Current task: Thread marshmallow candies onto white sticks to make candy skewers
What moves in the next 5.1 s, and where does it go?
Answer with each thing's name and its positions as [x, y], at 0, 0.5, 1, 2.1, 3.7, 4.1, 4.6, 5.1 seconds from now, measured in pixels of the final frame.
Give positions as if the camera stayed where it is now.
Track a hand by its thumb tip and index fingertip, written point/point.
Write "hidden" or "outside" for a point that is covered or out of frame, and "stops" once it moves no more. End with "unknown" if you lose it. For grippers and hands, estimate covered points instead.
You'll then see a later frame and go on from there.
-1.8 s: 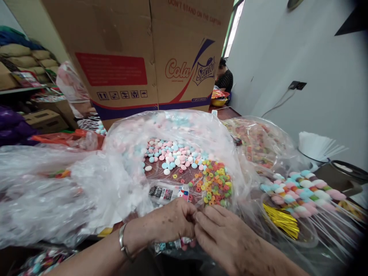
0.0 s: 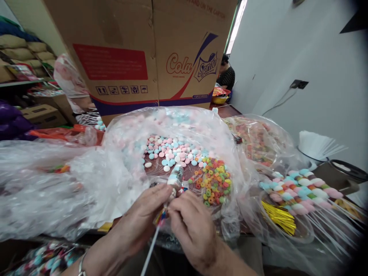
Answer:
marshmallow skewer: hidden hidden hidden hidden hidden [220, 201] [209, 211] [201, 212]
printed clear candy wrapper: hidden [167, 194] [169, 197] [181, 201] [181, 200] [177, 202] [180, 214] [179, 216]
right hand: [175, 207]/[168, 216] [182, 188]/[181, 187] [185, 182]/[182, 187] [197, 189]/[206, 207] unknown

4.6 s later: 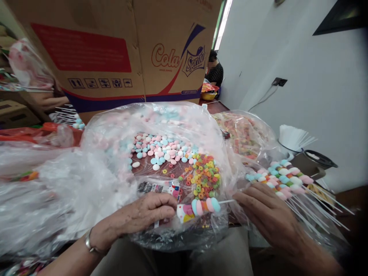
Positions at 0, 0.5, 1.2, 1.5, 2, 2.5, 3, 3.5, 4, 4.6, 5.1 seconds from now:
marshmallow skewer: [199, 209] [190, 210] [185, 214] [178, 223] [180, 225] [174, 229] [177, 241] [176, 234] [179, 230] [171, 246] [166, 253]
printed clear candy wrapper: [170, 215] [168, 217] [172, 219] [171, 226] [168, 233] [170, 231] [176, 243] [176, 234] [179, 230] [171, 246] [166, 253]
left hand: [175, 213]/[173, 224] [187, 229]/[186, 223] [191, 232]/[188, 220] [197, 241]/[195, 223] [183, 261]/[180, 245] [188, 256]/[184, 235] [202, 233]/[197, 230] [192, 202]/[188, 217] [191, 204]/[183, 213] [192, 220]/[196, 242] [197, 232]/[184, 252]
right hand: [244, 203]/[232, 200] [231, 200]/[230, 211] [224, 197]/[232, 209] [211, 203]/[218, 216] [218, 198]/[217, 208] [208, 205]/[210, 216] [198, 211]/[203, 220] [195, 198]/[198, 207] [183, 207]/[190, 212] [194, 211]/[190, 221] [197, 236]/[189, 226]

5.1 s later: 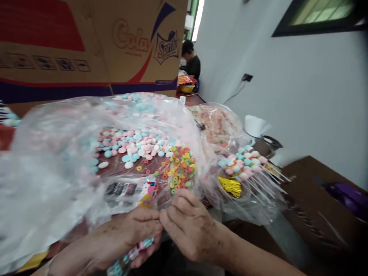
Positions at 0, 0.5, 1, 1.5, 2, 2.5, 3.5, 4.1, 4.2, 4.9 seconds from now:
marshmallow skewer: [136, 252] [145, 227] [147, 228] [158, 229] [157, 224] [145, 227] [151, 169] [93, 197] hidden hidden
printed clear candy wrapper: [136, 252] [148, 225] [149, 226] [158, 229] [157, 224] [145, 227] [151, 169] [93, 197] hidden hidden
gold twist tie: hidden hidden hidden [217, 172] [164, 198] [160, 198] [146, 201] hidden hidden hidden
left hand: [169, 224]/[156, 246] [162, 214]/[158, 224] [163, 210]/[158, 225] [172, 206]/[168, 220] [171, 196]/[163, 200] [166, 208]/[166, 208] [125, 169]/[155, 197] unknown
right hand: [168, 228]/[163, 219] [220, 181]/[216, 185] [238, 179]/[230, 178] [223, 174]/[218, 178] [173, 197]/[174, 211] [165, 211]/[160, 208] [157, 188]/[159, 198] [119, 224]/[125, 232] [139, 213]/[142, 224] [161, 208]/[163, 220]

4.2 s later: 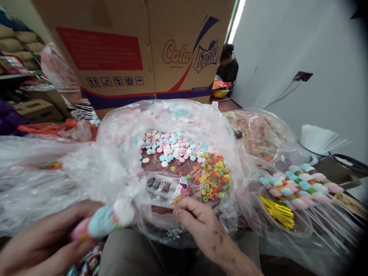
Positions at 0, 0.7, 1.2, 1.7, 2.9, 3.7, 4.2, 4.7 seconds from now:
marshmallow skewer: hidden hidden hidden hidden [312, 196] [252, 205] [223, 207] [207, 215]
printed clear candy wrapper: [167, 187] [170, 192] [172, 192] [176, 203] [190, 206] [185, 205] [179, 207] [179, 214]
right hand: [176, 211]/[178, 223] [194, 212]/[196, 225] [195, 199]/[194, 197] [198, 199]/[195, 208] [329, 214]/[325, 222] [300, 222]/[285, 215] [271, 216]/[259, 211] [247, 211]/[238, 212]

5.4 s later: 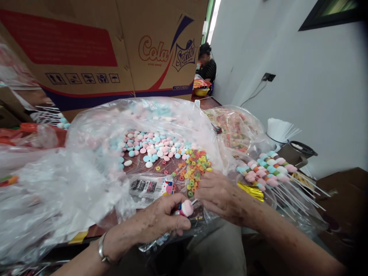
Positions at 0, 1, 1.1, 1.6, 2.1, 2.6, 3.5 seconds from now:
marshmallow skewer: [171, 217] [169, 218] [171, 217] [167, 213] [165, 213] [161, 231] [170, 212]
printed clear candy wrapper: [164, 222] [161, 224] [163, 223] [163, 218] [165, 213] [161, 231] [170, 212]
left hand: [193, 228]/[187, 220] [185, 241]/[179, 221] [186, 239]/[179, 221] [183, 228]/[178, 212] [185, 215]/[180, 213] [180, 196]/[176, 214] [179, 191]/[174, 204]
right hand: [198, 198]/[203, 207] [199, 200]/[208, 213] [200, 201]/[208, 214] [193, 202]/[199, 210] [185, 203]/[190, 210] [190, 187]/[196, 199] [178, 196]/[177, 201]

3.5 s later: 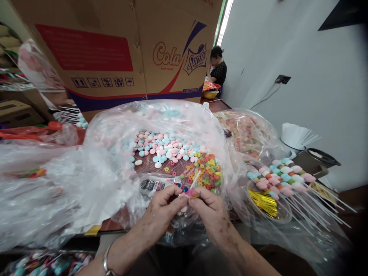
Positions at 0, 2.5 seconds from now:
marshmallow skewer: [180, 214] [178, 225]
printed clear candy wrapper: [180, 214] [179, 224]
left hand: [189, 194]/[183, 206] [193, 210]/[184, 223]
right hand: [188, 199]/[186, 204] [268, 193]/[264, 196]

